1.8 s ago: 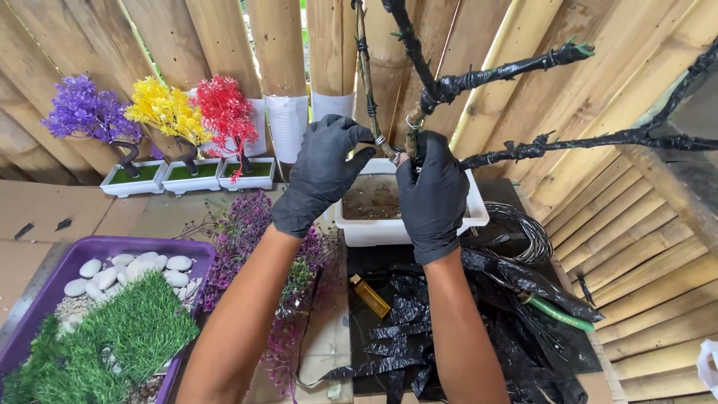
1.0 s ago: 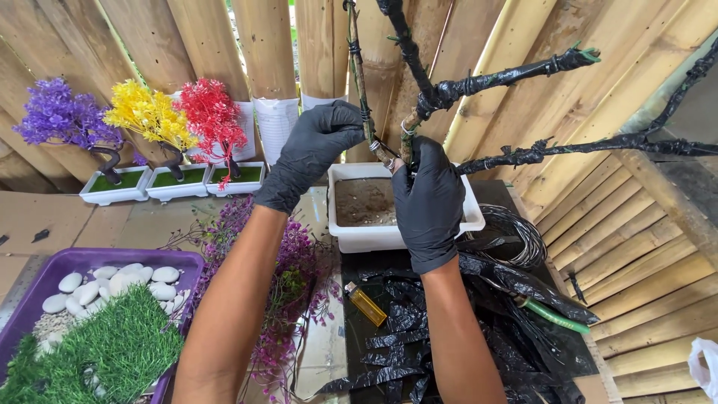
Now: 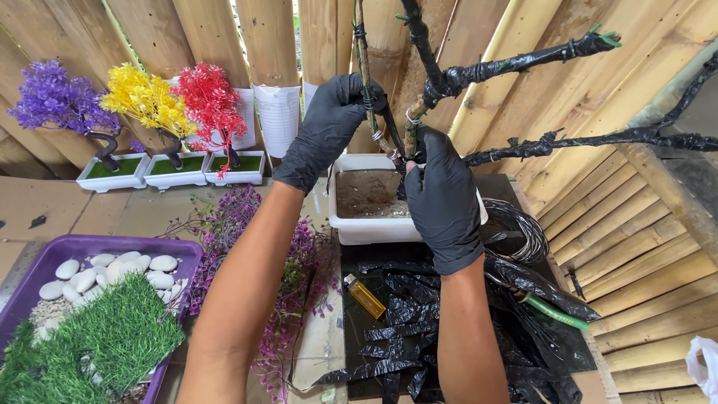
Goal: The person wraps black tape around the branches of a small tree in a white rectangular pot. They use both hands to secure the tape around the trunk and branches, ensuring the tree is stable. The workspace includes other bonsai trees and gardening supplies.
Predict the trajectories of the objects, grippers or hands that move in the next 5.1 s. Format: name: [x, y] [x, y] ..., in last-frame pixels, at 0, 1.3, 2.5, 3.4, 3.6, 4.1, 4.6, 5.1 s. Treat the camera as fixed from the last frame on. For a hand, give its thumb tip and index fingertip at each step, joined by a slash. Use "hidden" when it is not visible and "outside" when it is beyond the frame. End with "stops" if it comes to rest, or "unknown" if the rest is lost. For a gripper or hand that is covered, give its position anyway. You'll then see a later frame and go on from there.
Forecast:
black plastic tape strip: [392, 127] [385, 132] [397, 148] [397, 146] [391, 143] [394, 144] [393, 142] [390, 136]
left hand: [381, 97]/[385, 85] [367, 106]/[368, 90] [374, 112]/[381, 104] [379, 100]/[375, 119] [377, 108]/[373, 120] [371, 109]/[374, 120] [373, 113]/[379, 99] [374, 112]/[376, 101]
right hand: [408, 156]/[420, 126] [416, 166]/[415, 162] [412, 157]/[426, 155] stops

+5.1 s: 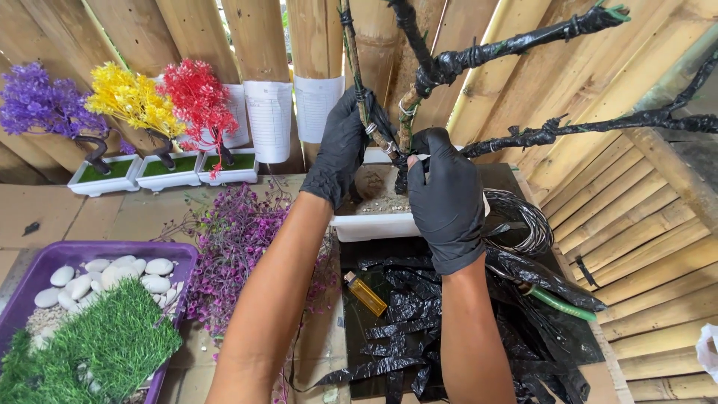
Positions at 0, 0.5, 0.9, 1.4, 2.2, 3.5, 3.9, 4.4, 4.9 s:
black plastic tape strip: [386, 128] [384, 143] [386, 144] [388, 139] [417, 139] [421, 114] [423, 114] [388, 103] [396, 119]
left hand: [369, 102]/[371, 91] [354, 107]/[353, 98] [354, 112]/[349, 103] [362, 108]/[359, 97] [412, 72]/[415, 69] [427, 85]/[440, 79] [441, 89]/[447, 73] [384, 113]/[384, 92] [408, 163]/[406, 140]
right hand: [412, 151]/[420, 145] [412, 150]/[418, 142] [408, 149]/[419, 143] [409, 146]/[419, 146] [409, 147]/[421, 144] [391, 147]/[404, 131] [409, 139]/[423, 130] [423, 140]/[419, 116] [418, 133]/[419, 120]

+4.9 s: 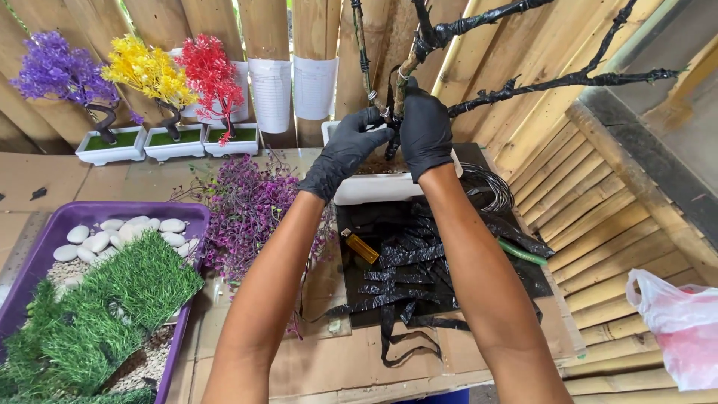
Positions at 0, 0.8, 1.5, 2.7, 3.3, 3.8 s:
black plastic tape strip: [392, 88] [386, 90] [387, 138] [387, 142] [387, 142] hidden
black plastic tape strip: hidden hidden hidden hidden [442, 316] [408, 153]
left hand: [400, 126]/[397, 109] [392, 128]/[380, 106] [375, 137]/[371, 124] [418, 227]/[416, 228] [446, 319]/[438, 287] [408, 160]/[403, 138]
right hand: [406, 104]/[407, 94] [412, 103]/[417, 96] [404, 112]/[420, 111] [413, 125]/[425, 127] [421, 136]/[430, 138] [408, 148]/[418, 157]

